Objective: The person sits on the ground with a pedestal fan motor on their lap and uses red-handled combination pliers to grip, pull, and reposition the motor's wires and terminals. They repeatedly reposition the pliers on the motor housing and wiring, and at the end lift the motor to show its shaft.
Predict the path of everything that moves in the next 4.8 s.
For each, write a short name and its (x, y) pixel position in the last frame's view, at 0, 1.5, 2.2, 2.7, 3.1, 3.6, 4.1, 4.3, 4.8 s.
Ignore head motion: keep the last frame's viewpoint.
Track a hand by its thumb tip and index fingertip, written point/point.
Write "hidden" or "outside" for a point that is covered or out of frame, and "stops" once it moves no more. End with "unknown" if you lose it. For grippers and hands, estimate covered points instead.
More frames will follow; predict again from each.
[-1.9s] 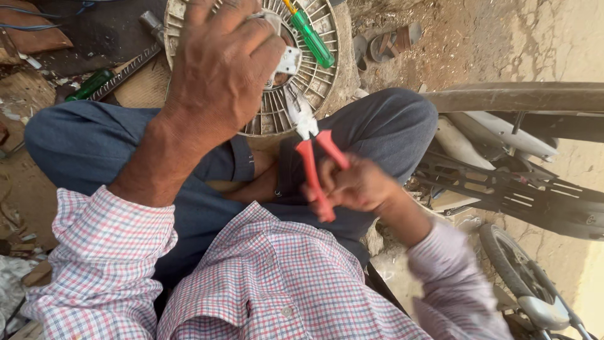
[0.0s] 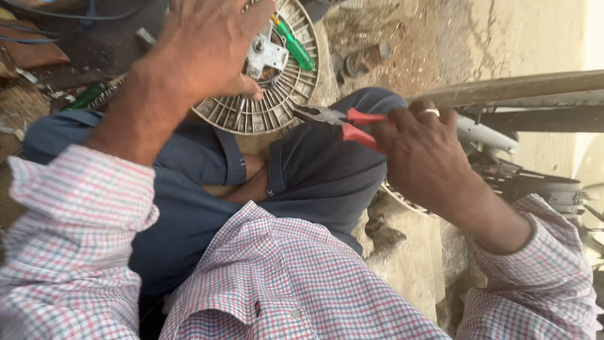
red-handled combination pliers: (353, 125) (326, 77) (320, 72) (314, 72) (317, 73) (311, 72) (296, 67) (308, 79) (305, 99)
metal fan motor with coloured wires: (261, 53) (273, 59) (284, 57) (288, 58) (290, 56) (290, 56) (290, 57) (287, 56) (282, 58)
left hand: (257, 94)/outside (270, 89)/(269, 37) (279, 88)/(267, 39) (279, 81)/(266, 47) (280, 85)/(269, 42) (281, 85)/(269, 39) (277, 50)/(269, 40) (270, 43)/(269, 39) (275, 83)/(265, 38)
right hand: (386, 142)/(367, 121) (406, 92)/(387, 59) (406, 68)/(404, 27) (397, 62)/(399, 31) (406, 67)/(411, 32) (398, 58)/(401, 28) (403, 51)/(363, 33) (407, 61)/(367, 52) (335, 103)/(333, 95)

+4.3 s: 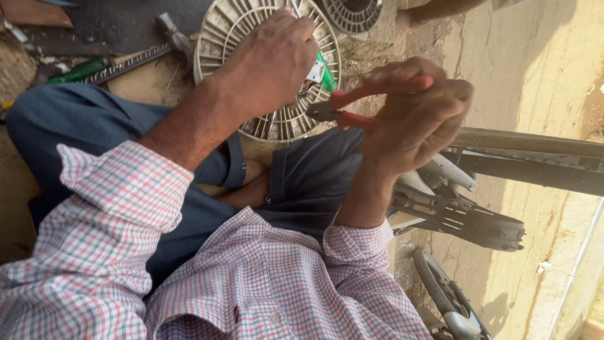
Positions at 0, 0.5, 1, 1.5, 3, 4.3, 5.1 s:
red-handled combination pliers: (354, 104) (341, 121) (375, 106) (363, 98) (387, 111) (375, 89) (379, 91)
metal fan motor with coloured wires: (310, 73) (305, 74) (304, 74) (304, 75) (297, 70) stops
left hand: (300, 58)/(299, 54) (295, 96)/(297, 53) (293, 103)/(302, 49) (294, 98)/(296, 52) (286, 96)/(297, 54) (294, 93)/(299, 44) (292, 96)/(298, 47)
right hand: (453, 108)/(412, 92) (374, 130)/(364, 121) (455, 130)/(435, 95) (447, 114)/(431, 85) (400, 161)/(350, 108) (471, 100)/(432, 84) (429, 114)/(400, 88)

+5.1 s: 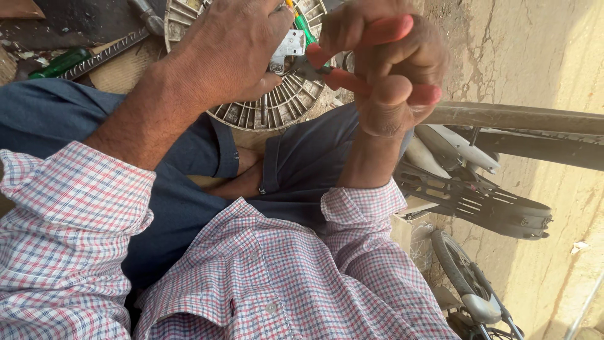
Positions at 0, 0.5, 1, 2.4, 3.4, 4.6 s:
red-handled combination pliers: (351, 74) (343, 70) (353, 77) (357, 71) (353, 71) (336, 129)
metal fan motor with coloured wires: (285, 47) (287, 49) (285, 44) (290, 44) (289, 43) (272, 45)
left hand: (278, 78)/(278, 23) (276, 74)/(278, 22) (278, 73)/(283, 13) (276, 67)/(280, 20) (277, 62)/(279, 23) (297, 160)/(255, 75)
right hand: (407, 101)/(379, 68) (412, 85)/(388, 22) (384, 106)/(374, 39) (450, 87)/(427, 55) (433, 79)/(376, 63) (405, 139)/(394, 145)

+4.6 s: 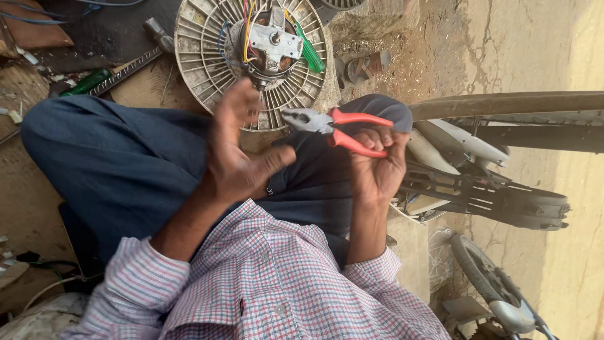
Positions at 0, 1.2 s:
red-handled combination pliers: (338, 127) (283, 138)
right hand: (406, 133)/(395, 138) (278, 175)/(275, 165)

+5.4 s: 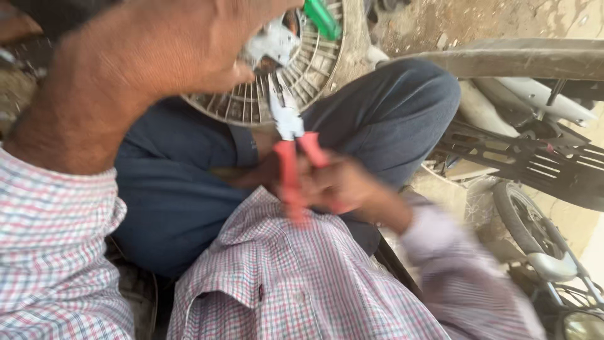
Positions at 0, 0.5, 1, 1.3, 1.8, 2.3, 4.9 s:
red-handled combination pliers: (296, 146) (301, 147) (303, 148) (282, 152) (301, 151) (275, 185) (324, 120)
metal fan motor with coloured wires: (269, 42) (268, 43) (269, 48) (271, 47) (272, 49) (267, 25) hidden
left hand: (250, 66)/(293, 1) (246, 51)/outside (250, 56)/outside (254, 71)/(294, 5) (251, 74)/(304, 5) (277, 104)/outside unknown
right hand: (307, 183)/(292, 182) (311, 181)/(297, 170) (316, 185)/(300, 175) (292, 202)/(283, 192) (323, 192)/(319, 192) (306, 212)/(300, 214) (339, 136)/(322, 157)

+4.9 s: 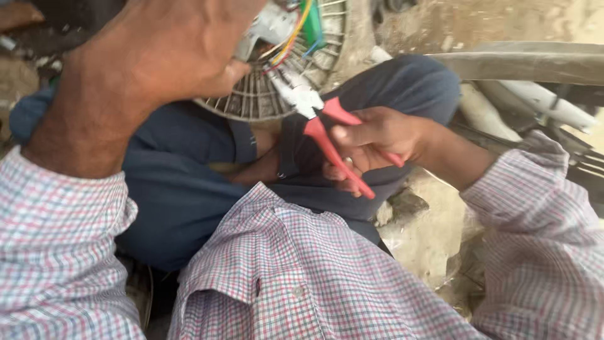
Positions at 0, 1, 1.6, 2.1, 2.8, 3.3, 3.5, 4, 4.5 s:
red-handled combination pliers: (324, 117) (296, 139) (342, 124) (323, 140) (371, 83) (374, 75) (382, 38) (368, 68) (357, 80)
metal fan motor with coloured wires: hidden hidden (317, 28) (287, 28) (300, 6) (305, 2) (299, 0) outside outside
right hand: (339, 134)/(322, 154) (301, 147)/(282, 160) (339, 121)/(332, 141) (339, 194)/(322, 175) (405, 123)/(392, 98) (407, 112)/(404, 97) (422, 53)/(430, 38) (382, 109)/(382, 74) (365, 124)/(373, 84)

